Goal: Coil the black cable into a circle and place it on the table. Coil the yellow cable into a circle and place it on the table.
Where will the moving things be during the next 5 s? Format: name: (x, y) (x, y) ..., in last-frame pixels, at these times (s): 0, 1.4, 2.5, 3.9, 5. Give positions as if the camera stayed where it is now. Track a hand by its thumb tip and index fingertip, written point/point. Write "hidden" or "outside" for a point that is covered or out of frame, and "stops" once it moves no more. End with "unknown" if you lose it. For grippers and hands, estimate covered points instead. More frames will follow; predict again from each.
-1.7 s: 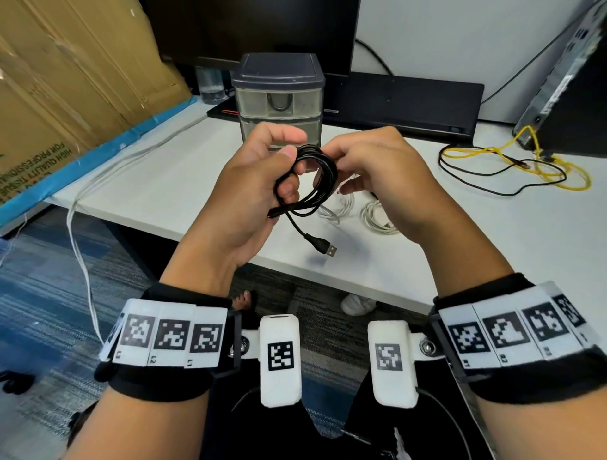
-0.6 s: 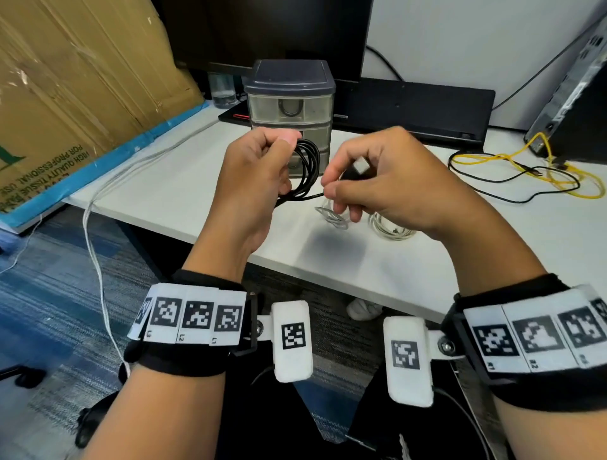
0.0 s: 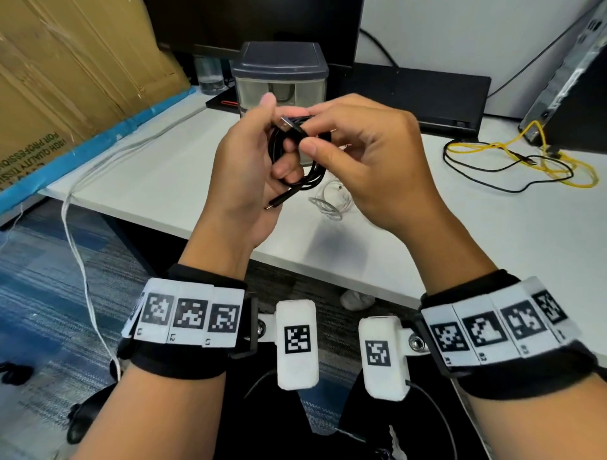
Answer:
black USB cable: (298, 161) (322, 182) (332, 176) (440, 88) (435, 162)
left hand: (275, 106)/(310, 117) (319, 170)/(318, 156) (314, 163)/(326, 148) (425, 76)/(434, 74) (440, 139)/(427, 142)
right hand: (308, 141)/(300, 136) (322, 184)/(322, 153) (337, 178)/(337, 163) (448, 89)/(451, 68) (508, 126)/(501, 129)

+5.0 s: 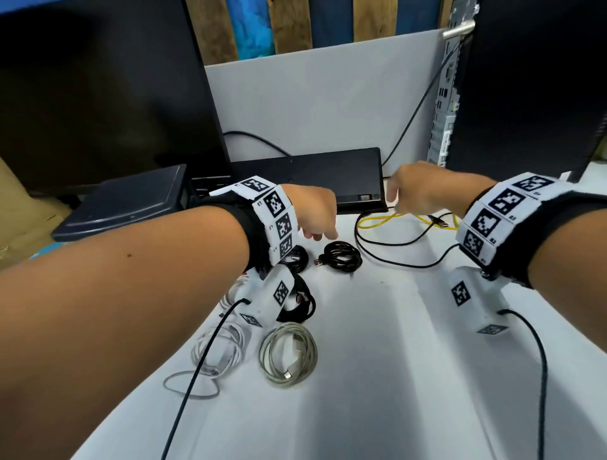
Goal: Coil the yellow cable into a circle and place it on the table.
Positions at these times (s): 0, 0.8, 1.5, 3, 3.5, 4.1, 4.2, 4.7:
yellow USB cable: (403, 217) (344, 83) (4, 81) hidden outside outside outside outside
left hand: (336, 231)/(326, 234) (334, 117)/(333, 129) outside outside outside outside outside outside
right hand: (401, 200)/(398, 201) (352, 39)/(368, 44) outside/(21, 87) outside outside outside outside outside

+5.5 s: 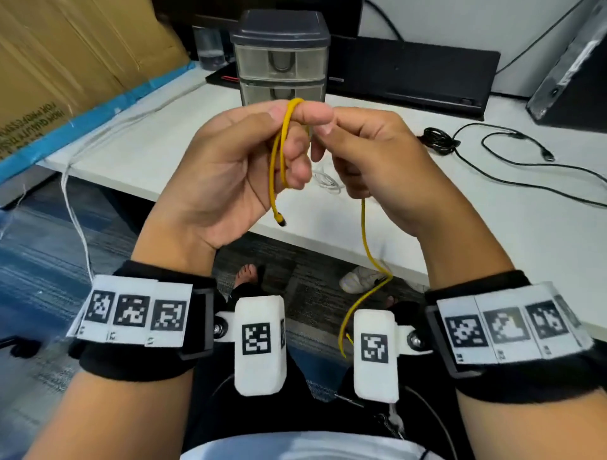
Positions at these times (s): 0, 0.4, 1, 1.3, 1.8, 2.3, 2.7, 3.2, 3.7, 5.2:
yellow USB cable: (281, 152) (280, 125) (291, 141) (263, 99) (231, 79) (244, 64) (292, 114) (294, 121) (300, 122) (301, 108)
left hand: (282, 115)/(326, 118) (264, 80)/(289, 68) (289, 111)/(322, 148) (243, 43)/(277, 42) (201, 40)/(274, 68) (247, 36)/(276, 76) (275, 75)/(302, 113) (277, 88)/(302, 108) (279, 96)/(298, 98) (282, 90)/(283, 84)
right hand: (321, 121)/(320, 161) (295, 137)/(298, 175) (310, 91)/(332, 134) (282, 147)/(293, 185) (301, 41)/(325, 84) (249, 85)/(269, 126) (280, 72)/(305, 82) (311, 87)/(292, 90) (319, 83)/(301, 91) (338, 56)/(316, 55)

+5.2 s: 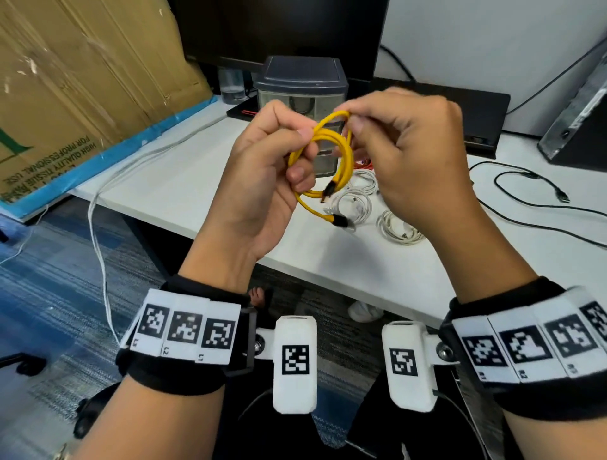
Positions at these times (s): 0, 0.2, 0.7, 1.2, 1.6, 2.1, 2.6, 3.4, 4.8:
yellow USB cable: (322, 159) (318, 165) (295, 146) (281, 134) (308, 151) (333, 150) (372, 186) (371, 212) (440, 148)
left hand: (306, 143)/(308, 140) (299, 143)/(303, 140) (277, 118)/(286, 107) (258, 102)/(265, 96) (299, 123)/(308, 122) (319, 115)/(335, 126) (358, 166)/(364, 169) (364, 206)/(360, 200) (431, 142)/(420, 125)
right hand: (360, 114)/(338, 112) (354, 142)/(321, 134) (311, 200)/(298, 201) (305, 199)/(304, 211) (317, 149)/(326, 145) (327, 150)/(338, 127) (367, 187)/(372, 144) (366, 221)/(365, 185) (455, 156)/(452, 146)

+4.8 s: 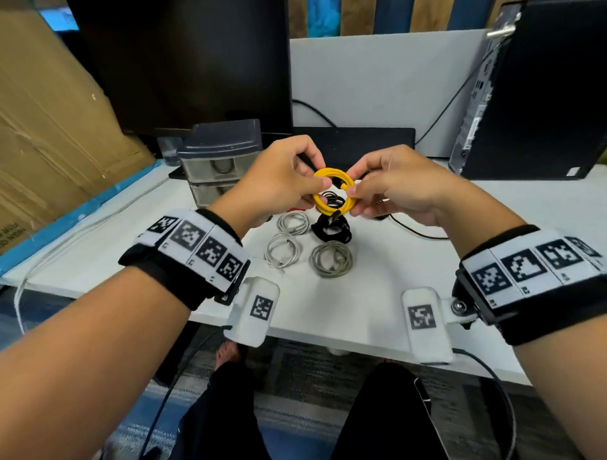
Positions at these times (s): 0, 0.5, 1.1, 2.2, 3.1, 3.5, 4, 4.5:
yellow USB cable: (333, 192) (381, 238) stops
thin black USB cable: (413, 230) (413, 230) (413, 230) outside (245, 221) (221, 213) (214, 200) (231, 230)
left hand: (328, 186)/(318, 173) (372, 228)/(364, 224) (386, 203)/(382, 209) (385, 56)/(370, 14) (130, 205)/(147, 245) (173, 216)/(184, 244) (134, 185)/(179, 169) (212, 222)/(240, 248)
right hand: (350, 195)/(347, 187) (396, 239)/(389, 232) (430, 236)/(430, 209) outside (219, 267)/(202, 269) (217, 215)/(210, 235) (222, 236)/(225, 259) (235, 214)/(249, 237)

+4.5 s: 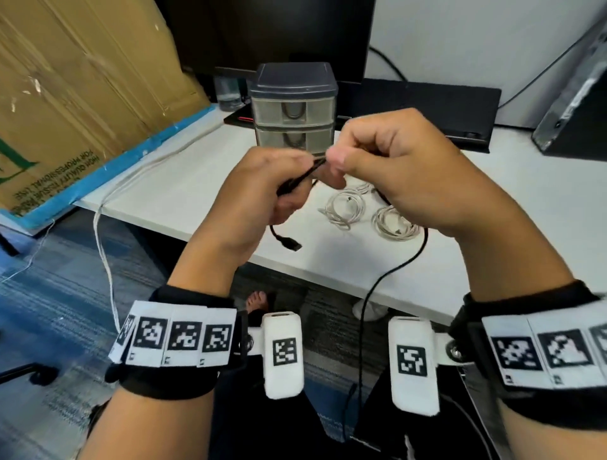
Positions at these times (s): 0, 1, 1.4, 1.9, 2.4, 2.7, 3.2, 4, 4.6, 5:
thin black USB cable: (303, 177) (283, 147) (281, 138) (267, 126) (306, 108) (311, 122) (312, 178) (314, 188) (311, 189) (312, 194)
left hand: (304, 162)/(325, 193) (268, 101)/(299, 90) (273, 109)/(308, 147) (272, 62)/(301, 89) (273, 56)/(318, 86) (286, 80)/(312, 94) (299, 146)/(297, 147) (305, 161)/(297, 164) (297, 162)/(297, 165) (293, 161)/(297, 167)
right hand: (333, 155)/(342, 182) (300, 184)/(311, 214) (317, 74)/(341, 114) (267, 179)/(281, 207) (327, 52)/(310, 98) (331, 89)/(335, 130) (325, 162)/(322, 183) (340, 137)/(326, 138) (314, 181)/(315, 194) (308, 193)/(307, 201)

